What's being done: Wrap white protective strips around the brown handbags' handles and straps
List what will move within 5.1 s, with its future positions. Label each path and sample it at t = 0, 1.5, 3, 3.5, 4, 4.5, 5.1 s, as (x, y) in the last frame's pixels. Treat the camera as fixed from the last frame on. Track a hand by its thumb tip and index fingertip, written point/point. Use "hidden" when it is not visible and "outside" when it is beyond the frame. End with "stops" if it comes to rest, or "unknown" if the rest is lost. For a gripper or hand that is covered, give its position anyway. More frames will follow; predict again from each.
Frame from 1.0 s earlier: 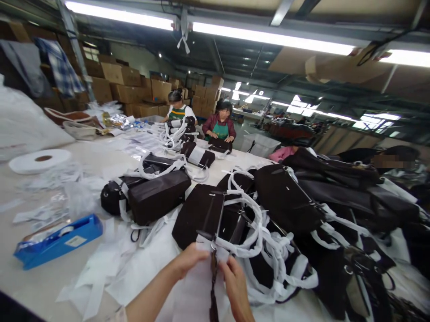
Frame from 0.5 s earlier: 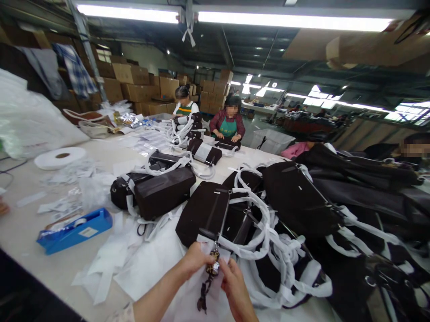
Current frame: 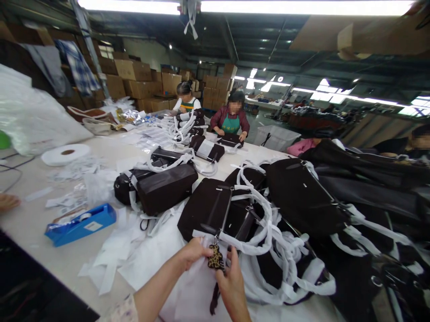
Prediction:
white protective strip: (212, 245) (218, 252) (211, 265) (214, 264) (211, 264) (212, 265) (211, 267)
leopard-print bag charm with tassel: (216, 261) (213, 265) (213, 269) (218, 272) (214, 269) (218, 268) hidden
left hand: (213, 256)/(216, 245) (216, 258)/(219, 251) (217, 257)/(220, 255) (220, 257)/(222, 254) (219, 254)/(222, 252) stops
right hand: (221, 270)/(228, 246) (217, 262)/(217, 257) (218, 262)/(220, 255) (222, 261)/(227, 270) (227, 263)/(223, 256) (224, 261)/(221, 260) (221, 261)/(225, 271)

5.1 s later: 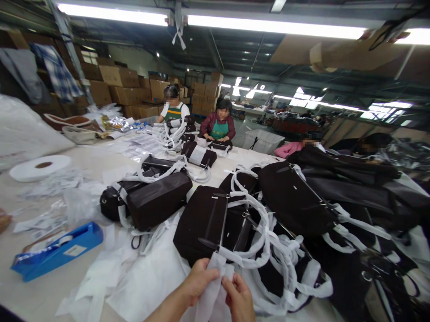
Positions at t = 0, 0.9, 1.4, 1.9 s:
left hand: (220, 274)/(220, 269) (220, 274)/(221, 268) (219, 273)/(219, 266) (217, 254)/(214, 268)
right hand: (223, 276)/(227, 287) (219, 262)/(226, 275) (221, 260)/(225, 273) (224, 254)/(228, 267)

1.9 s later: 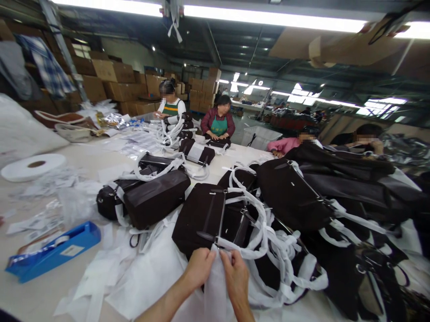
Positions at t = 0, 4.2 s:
dark brown handbag with wrapped handles: (200, 219) (209, 223)
left hand: (215, 251)/(213, 266) (218, 222)/(216, 226)
right hand: (223, 251)/(227, 264) (220, 241)/(218, 241)

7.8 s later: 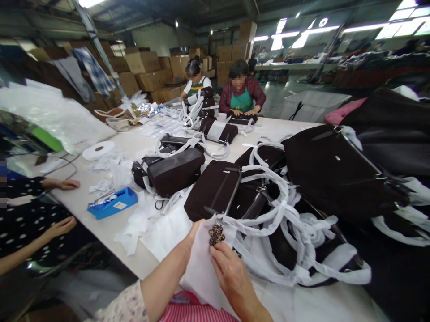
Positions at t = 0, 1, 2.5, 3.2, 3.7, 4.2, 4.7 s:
white protective strip: (204, 255) (214, 256) (209, 253) (211, 252) (213, 241) (215, 231) (215, 244)
leopard-print bag charm with tassel: (216, 235) hidden hidden hidden hidden hidden (224, 241)
dark brown handbag with wrapped handles: (212, 191) (212, 192) (210, 190) (212, 189) (214, 188) (216, 188) (222, 184)
left hand: (211, 220)/(214, 230) (223, 236)/(222, 230) (218, 230)/(223, 227) (218, 227)/(223, 225) unknown
right hand: (217, 257)/(207, 254) (219, 254)/(211, 257) (221, 224)/(224, 222) (223, 218)/(220, 211) unknown

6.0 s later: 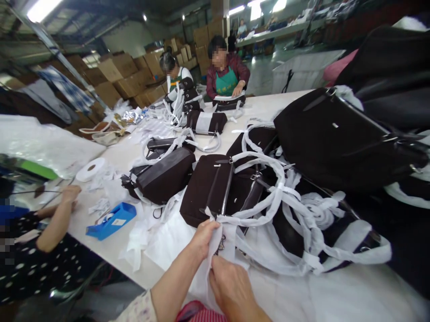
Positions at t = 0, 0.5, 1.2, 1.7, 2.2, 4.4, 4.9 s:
white protective strip: (212, 250) (212, 262) (210, 259) (209, 264) (208, 260) (209, 242) (207, 244)
leopard-print bag charm with tassel: (220, 246) (222, 255) (222, 255) (222, 256) (220, 252) (215, 259) (213, 257)
right hand: (219, 266)/(211, 269) (234, 242)/(231, 252) (220, 233)/(219, 238) (226, 236)/(225, 241) (219, 231)/(216, 228) outside unknown

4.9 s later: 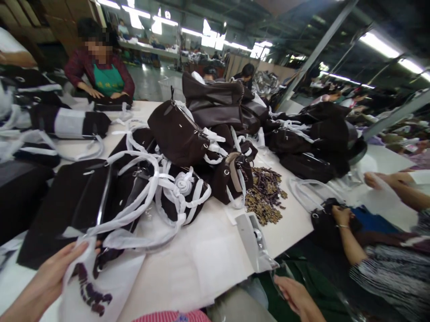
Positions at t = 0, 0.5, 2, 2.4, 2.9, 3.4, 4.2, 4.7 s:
white protective strip: (75, 277) (79, 300) (91, 291) (84, 293) (77, 293) (81, 292) (69, 297) (69, 299)
leopard-print bag charm with tassel: (87, 286) hidden hidden hidden hidden hidden hidden (84, 305)
dark brown handbag with wrapped handles: (67, 211) (56, 221) (55, 223) (53, 223) (50, 222) (54, 222) (49, 219) (55, 218)
left hand: (94, 247)/(95, 240) (86, 253)/(86, 257) (89, 254)/(88, 233) (85, 254)/(87, 251) (84, 251)/(84, 251) (85, 250)/(84, 250) (78, 249)/(76, 251) (79, 249)/(79, 251)

